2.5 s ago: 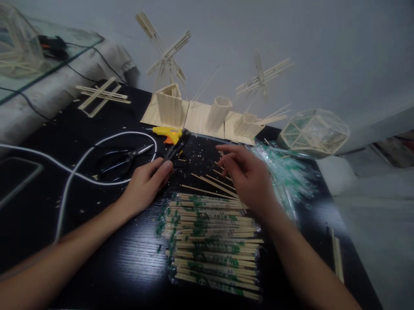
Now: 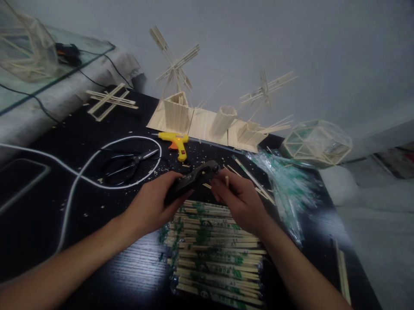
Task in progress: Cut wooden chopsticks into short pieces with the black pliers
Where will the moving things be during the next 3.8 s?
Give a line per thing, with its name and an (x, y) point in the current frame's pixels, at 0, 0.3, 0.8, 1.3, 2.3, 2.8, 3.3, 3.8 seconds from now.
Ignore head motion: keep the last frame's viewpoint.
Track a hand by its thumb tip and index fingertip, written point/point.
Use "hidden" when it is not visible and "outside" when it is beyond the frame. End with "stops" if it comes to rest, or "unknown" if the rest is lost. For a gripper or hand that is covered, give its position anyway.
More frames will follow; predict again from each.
black pliers: (192, 179) (192, 179) (192, 180) (192, 179) (192, 180) (193, 180) (192, 180) (181, 173)
bare wooden chopstick: (222, 181) (222, 181) (221, 181) (220, 180) (221, 184) (222, 185) (221, 184) (232, 191)
short wooden chopstick piece: (227, 181) (227, 181) (226, 180) (224, 180) (231, 187) stops
left hand: (187, 191)/(186, 183) (187, 192)/(185, 185) (180, 195)/(177, 194) (179, 193)/(179, 191) (180, 196)/(181, 193) (179, 197)/(186, 188) (185, 197)/(184, 199) (190, 190)/(190, 201)
right hand: (212, 181)/(219, 199) (213, 180)/(219, 198) (211, 181)/(209, 192) (209, 181)/(208, 192) (210, 182)/(208, 195) (211, 181)/(205, 197) (213, 179)/(208, 196) (221, 173)/(211, 174)

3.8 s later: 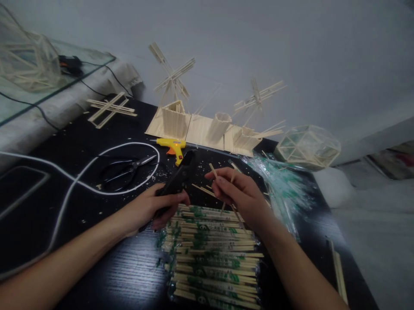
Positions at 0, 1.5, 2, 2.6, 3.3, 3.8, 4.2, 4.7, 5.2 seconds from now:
black pliers: (178, 178) (218, 149) (209, 137) (200, 130) (215, 156) (217, 160) (211, 141) (211, 141) (208, 137)
bare wooden chopstick: (226, 195) (232, 224) (221, 207) (219, 208) (259, 147) (262, 156) (219, 176) (212, 174) (209, 177)
short wooden chopstick piece: (228, 189) (225, 200) (217, 194) (216, 193) (255, 161) (247, 163) (217, 179) (210, 178) (207, 181)
left hand: (187, 194)/(187, 205) (224, 179)/(217, 181) (217, 169)/(207, 173) (214, 158)/(205, 162) (224, 175)/(214, 184) (216, 174)/(209, 178) (213, 163)/(206, 167) (219, 175)/(210, 171) (217, 170)/(212, 167)
right hand: (216, 177)/(207, 178) (214, 187)/(217, 204) (213, 188)/(206, 192) (211, 191)/(204, 189) (258, 155)/(255, 151) (251, 158)/(256, 157) (213, 181)/(208, 181) (204, 186)/(202, 192) (203, 187)/(199, 188)

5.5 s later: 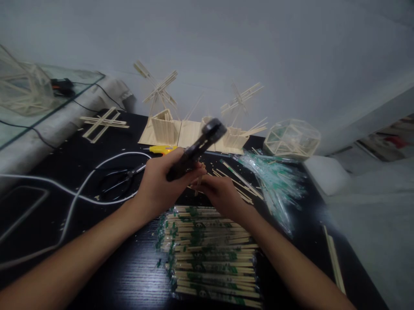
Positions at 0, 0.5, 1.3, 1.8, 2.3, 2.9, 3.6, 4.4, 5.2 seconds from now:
black pliers: (197, 149) (202, 157) (187, 175) (186, 176) (183, 173) (178, 184) (177, 203) (173, 184) (174, 183)
bare wooden chopstick: (200, 177) (201, 180) (200, 181) (199, 181) (199, 185) (209, 204) (208, 218) (229, 191) (217, 185)
short wooden chopstick piece: (199, 180) (199, 185) (199, 189) (199, 189) (199, 191) (207, 182) hidden hidden hidden
left hand: (202, 170)/(196, 168) (206, 175)/(200, 172) (169, 186)/(167, 170) (160, 189)/(165, 178) (151, 186)/(158, 178) (181, 192)/(172, 200) (183, 204)/(170, 213) (175, 189)/(161, 203) (174, 188)/(162, 202)
right hand: (195, 188)/(193, 191) (200, 181)/(195, 180) (202, 181)/(198, 184) (200, 181)/(200, 189) (197, 180)/(193, 184) (207, 187)/(209, 185) (193, 191)/(193, 193) (222, 168)/(225, 170) (210, 181)/(211, 183)

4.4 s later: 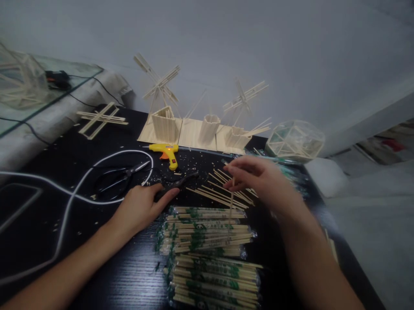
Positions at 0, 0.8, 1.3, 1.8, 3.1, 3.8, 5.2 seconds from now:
black pliers: (173, 184) (175, 183) (177, 185) (178, 187) (148, 172) (147, 169) (134, 158)
bare wooden chopstick: (232, 193) (219, 186) (232, 189) (232, 189) hidden hidden hidden
pair of wooden chopsticks: hidden hidden hidden hidden (183, 192) (183, 194) (184, 177)
left hand: (175, 189)/(160, 204) (175, 189)/(162, 202) (177, 191)/(162, 205) (179, 193)/(164, 203) (168, 185)/(168, 181) (169, 184)/(161, 191) (156, 171)/(149, 178)
right hand: (226, 169)/(229, 171) (212, 182)/(212, 184) (227, 164)/(230, 166) (311, 148)/(314, 146) (192, 197)/(186, 199) (191, 200)/(192, 214) unknown

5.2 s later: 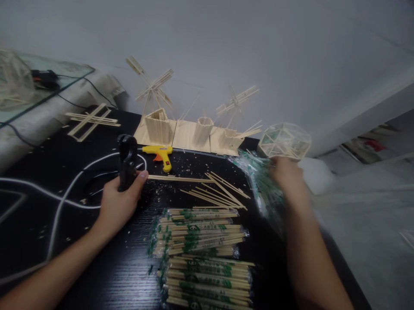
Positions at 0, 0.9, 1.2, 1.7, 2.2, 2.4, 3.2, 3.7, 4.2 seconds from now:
black pliers: (127, 161) (165, 190) (165, 189) (166, 186) (161, 181) (163, 182) (175, 195) stops
pair of wooden chopsticks: (178, 179) (194, 193) (194, 191) stops
left hand: (149, 174)/(142, 181) (162, 200)/(162, 201) (161, 198)/(161, 199) (164, 195)/(162, 191) (160, 188)/(158, 187) (161, 190)/(159, 187) (164, 208)/(167, 200) stops

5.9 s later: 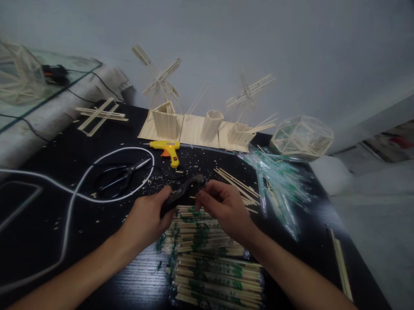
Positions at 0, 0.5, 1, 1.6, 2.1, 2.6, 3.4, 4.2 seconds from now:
black pliers: (182, 192) (181, 190) (181, 189) (183, 190) (180, 185) (178, 187) (181, 184) (184, 187)
pair of wooden chopsticks: (204, 189) (202, 187) (212, 189) (204, 197) (290, 151) (325, 142) hidden hidden
left hand: (170, 207)/(170, 206) (171, 202)/(169, 206) (167, 200)/(165, 199) (168, 200)/(166, 197) (167, 195)/(164, 196) (168, 196)/(166, 196) (168, 198)/(169, 188) (166, 200)/(167, 194)
right hand: (194, 192)/(200, 206) (196, 189)/(198, 201) (203, 192)/(199, 185) (200, 194)/(197, 194) (283, 153)/(284, 156) (320, 140)/(318, 139) (197, 182)/(202, 200) (200, 185)/(201, 198)

